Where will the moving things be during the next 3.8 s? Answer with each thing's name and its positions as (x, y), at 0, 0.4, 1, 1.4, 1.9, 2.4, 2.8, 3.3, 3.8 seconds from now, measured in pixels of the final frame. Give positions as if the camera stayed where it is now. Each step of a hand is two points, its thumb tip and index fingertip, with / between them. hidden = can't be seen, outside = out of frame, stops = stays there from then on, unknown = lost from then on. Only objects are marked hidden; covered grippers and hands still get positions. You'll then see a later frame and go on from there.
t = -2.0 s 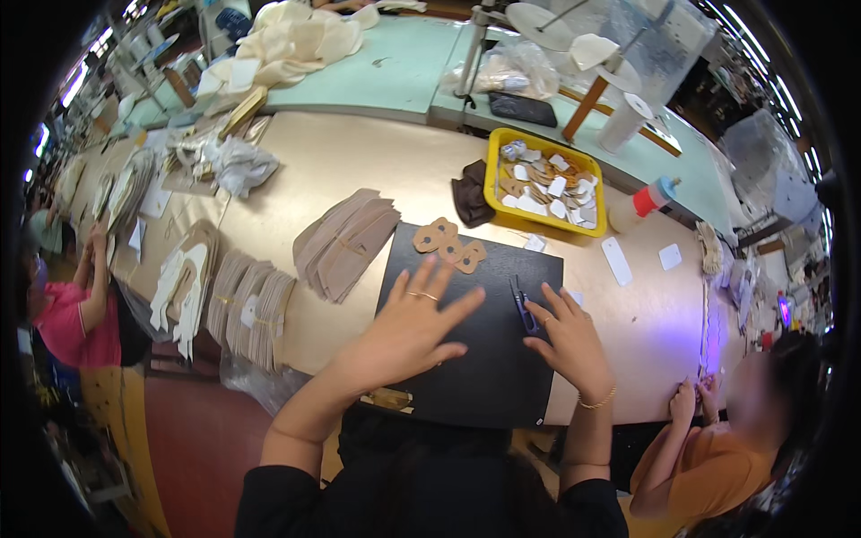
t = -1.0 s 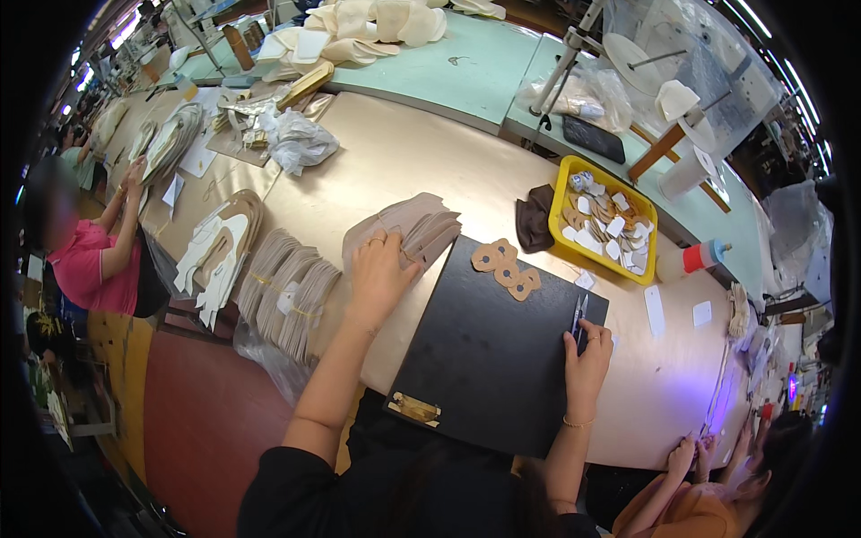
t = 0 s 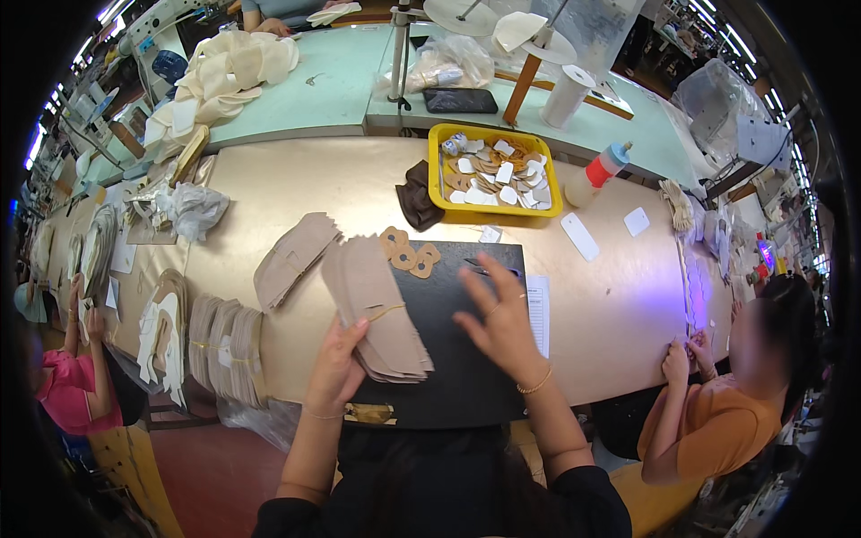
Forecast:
stack of metallic leather pieces: (374, 309) (451, 356) (424, 336) (423, 338) (420, 342) (440, 365) stops
yellow rubber band: (383, 311) (421, 335) (421, 338) (419, 342) (443, 338) (486, 305) (461, 262) hidden hidden
left hand: (358, 317)/(366, 294) (387, 349)/(395, 318) (421, 356)/(426, 331) (419, 357)/(423, 337) (403, 356)/(419, 334) (427, 382)/(439, 360) (436, 382)/(445, 361) stops
right hand: (465, 312)/(458, 276) (449, 361)/(441, 333) (441, 355)/(456, 341) (441, 349)/(454, 341) (495, 336)/(488, 343) (487, 298)/(494, 298) (457, 249)/(459, 245) (452, 228)/(453, 225) (464, 175)/(469, 165)

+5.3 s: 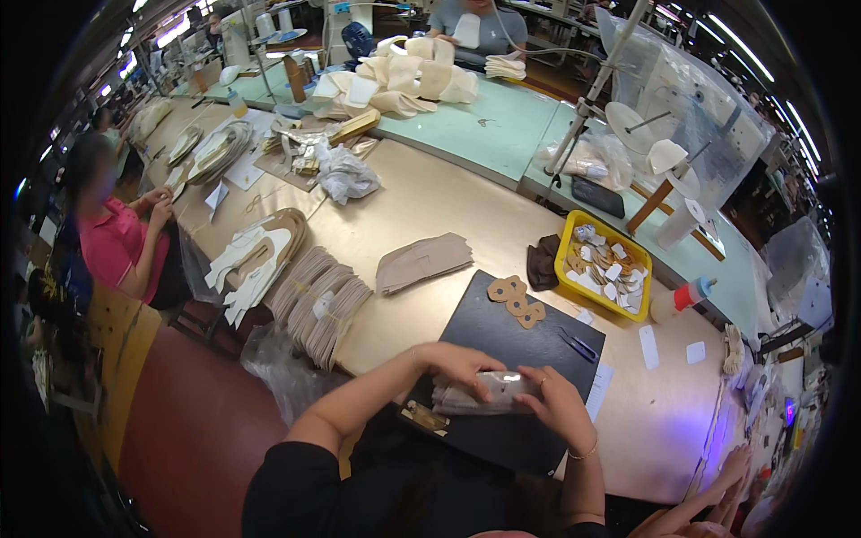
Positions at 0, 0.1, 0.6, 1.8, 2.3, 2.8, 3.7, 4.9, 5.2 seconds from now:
stack of metallic leather pieces: (482, 393) (479, 373) (483, 346) (488, 343) (483, 330) (487, 334) (479, 320) (488, 306) (488, 306)
metallic leather piece with cutout: hidden hidden hidden (467, 395) (460, 396) (453, 400) (455, 397) (446, 388) (444, 386)
left hand: (490, 403)/(507, 385) (484, 378)/(507, 355) (478, 340)/(504, 315) (478, 342)/(470, 305) (467, 322)/(468, 290) (480, 354)/(495, 304) (472, 346)/(487, 298) (469, 487)/(547, 481) (578, 411)/(594, 398)
right hand: (518, 399)/(522, 369) (512, 377)/(521, 351) (505, 347)/(519, 317) (492, 404)/(493, 390) (488, 410)/(489, 394) (475, 413)/(477, 398) (476, 406)/(479, 397) (475, 414)/(478, 405) (481, 408)/(492, 382)

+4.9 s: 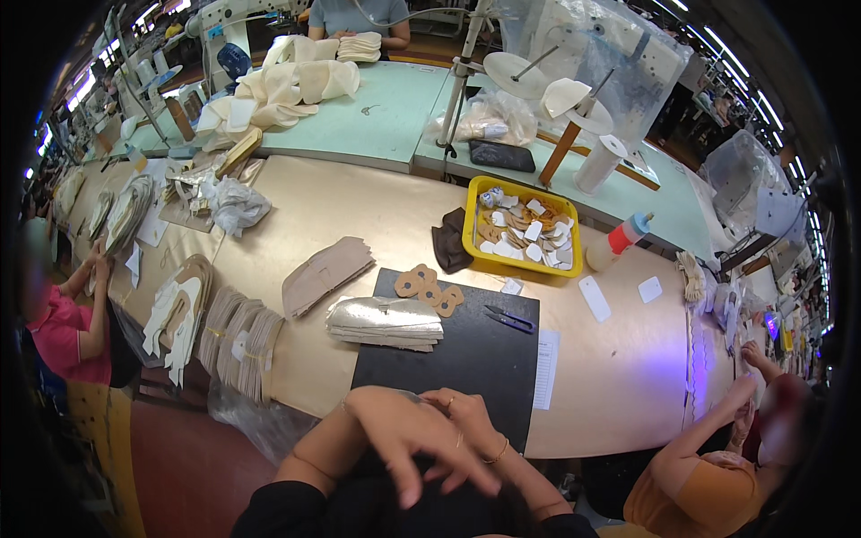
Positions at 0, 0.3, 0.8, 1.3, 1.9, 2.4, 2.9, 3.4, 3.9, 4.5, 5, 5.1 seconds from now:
left hand: (412, 510)/(502, 485) (525, 398)/(540, 379) (557, 446)/(586, 456) (580, 482)/(556, 486) (512, 430)/(545, 414) (451, 516)/(482, 459) (417, 478)/(452, 475) (504, 432)/(461, 403) (477, 366)/(439, 358) (376, 274)/(379, 264) (410, 292)/(416, 273) (408, 290)/(413, 272)
right hand: (423, 420)/(424, 409) (432, 410)/(434, 381) (428, 406)/(427, 394) (423, 403)/(424, 395) (423, 414)/(419, 400) (426, 411)/(430, 400) (423, 403)/(425, 395) (428, 413)/(430, 401) (426, 404)/(426, 395) stops

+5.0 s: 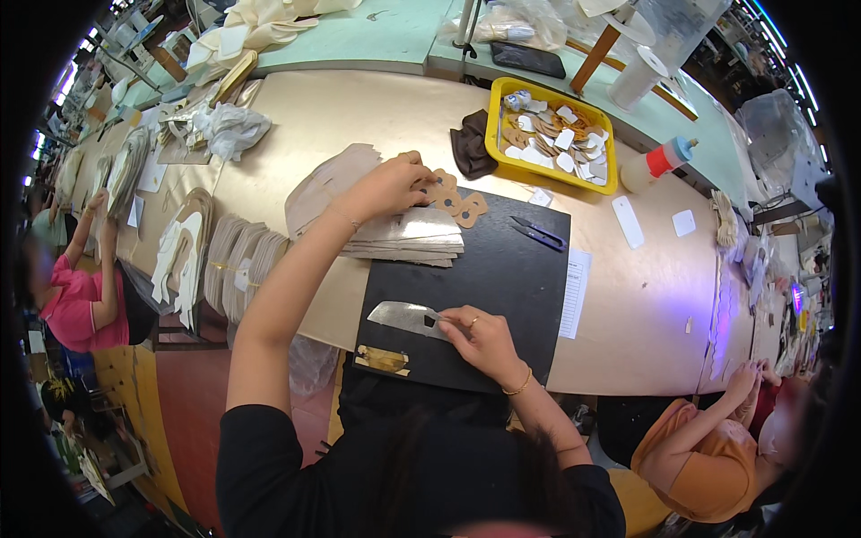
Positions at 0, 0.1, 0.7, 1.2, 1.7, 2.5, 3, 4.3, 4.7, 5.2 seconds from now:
metallic leather piece with cutout: (414, 319) (415, 318) (416, 317) (417, 320) (431, 319) (432, 318) (412, 376) (457, 335) (462, 312) (462, 312)
small tan patch with keyhole: (435, 192) (433, 191) (431, 189) (424, 189) (434, 223) (426, 248) (459, 301) stops
left hand: (426, 201)/(434, 181) (425, 199)/(430, 180) (425, 201)/(421, 187) (427, 185)/(427, 179) (441, 221)/(446, 214) (431, 249)/(440, 237) (459, 296)/(465, 289) (444, 335)/(435, 324) (451, 312)/(450, 294) (449, 309)/(449, 292)
right hand: (440, 324)/(442, 316) (441, 324)/(441, 317) (441, 323)/(442, 314) (442, 326)/(442, 315) (454, 339)/(456, 307) (450, 328)/(458, 295) (436, 379)/(434, 372) (469, 339)/(475, 320) (479, 318)/(483, 295) (477, 318)/(483, 296)

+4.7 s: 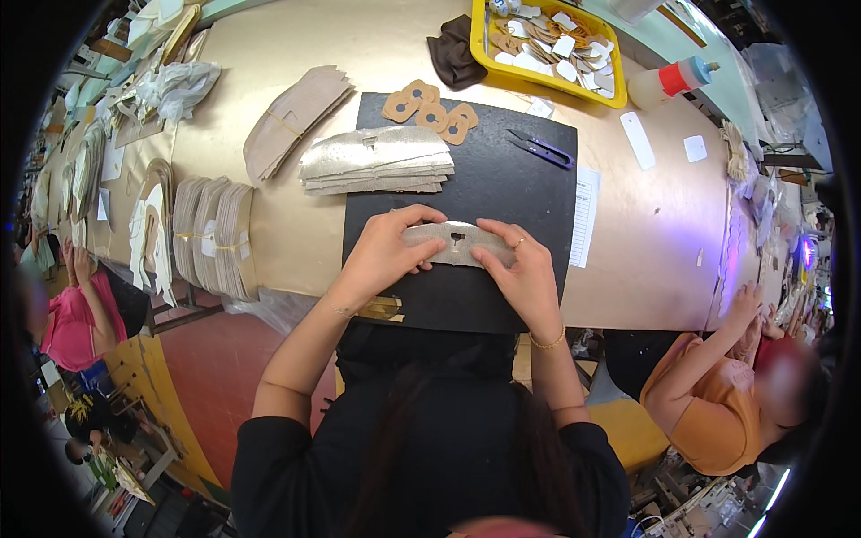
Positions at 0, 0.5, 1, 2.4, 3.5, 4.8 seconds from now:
metallic leather piece with cutout: (457, 243) (457, 243) (456, 242) (453, 240) (439, 232) (453, 240)
left hand: (445, 244)/(442, 222) (442, 241)/(442, 221) (444, 241)/(442, 222) (436, 242)/(437, 214) (433, 272)/(457, 248) (420, 252)/(437, 219)
right hand: (478, 249)/(480, 222) (476, 249)/(481, 223) (475, 249)/(480, 224) (480, 249)/(475, 225) (472, 252)/(461, 232) (471, 247)/(478, 228)

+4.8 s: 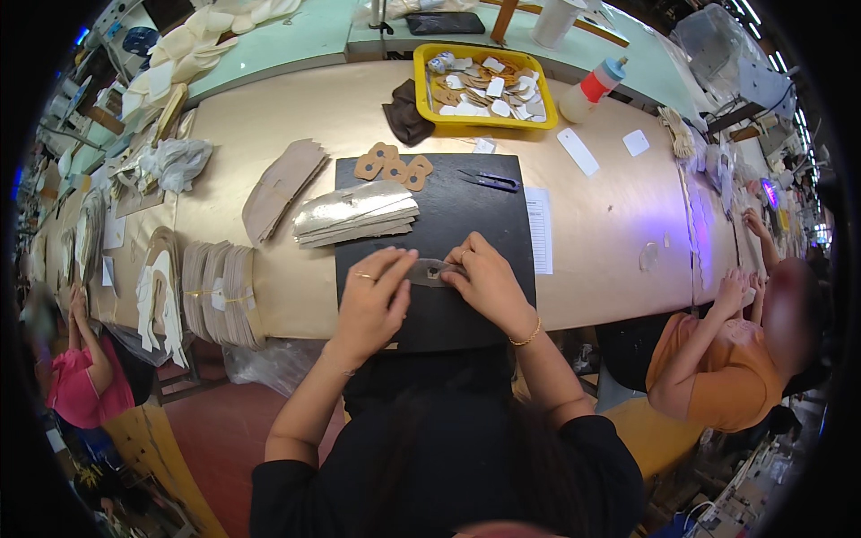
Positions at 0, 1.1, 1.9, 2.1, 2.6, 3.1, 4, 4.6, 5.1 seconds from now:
metallic leather piece with cutout: (430, 273) (562, 206) stops
metallic leather piece with cutout: hidden (358, 202) (374, 258) (374, 255) (433, 313) (432, 317) (429, 291) stops
small tan patch with keyhole: (432, 273) (564, 207) stops
small tan patch with keyhole: hidden (396, 172) (440, 261) (426, 286) stops
left hand: (403, 285)/(411, 254) (346, 221)/(332, 197) (345, 263)/(346, 244) (368, 279)/(366, 257) (421, 317)/(419, 312) (419, 327)/(413, 329) (411, 293)/(408, 276) stops
right hand: (447, 276)/(449, 259) (407, 183)/(388, 166) (442, 248)/(438, 237) (434, 279)/(430, 262) (445, 319)/(450, 312) (447, 316)/(455, 315) (444, 292)/(446, 273) stops

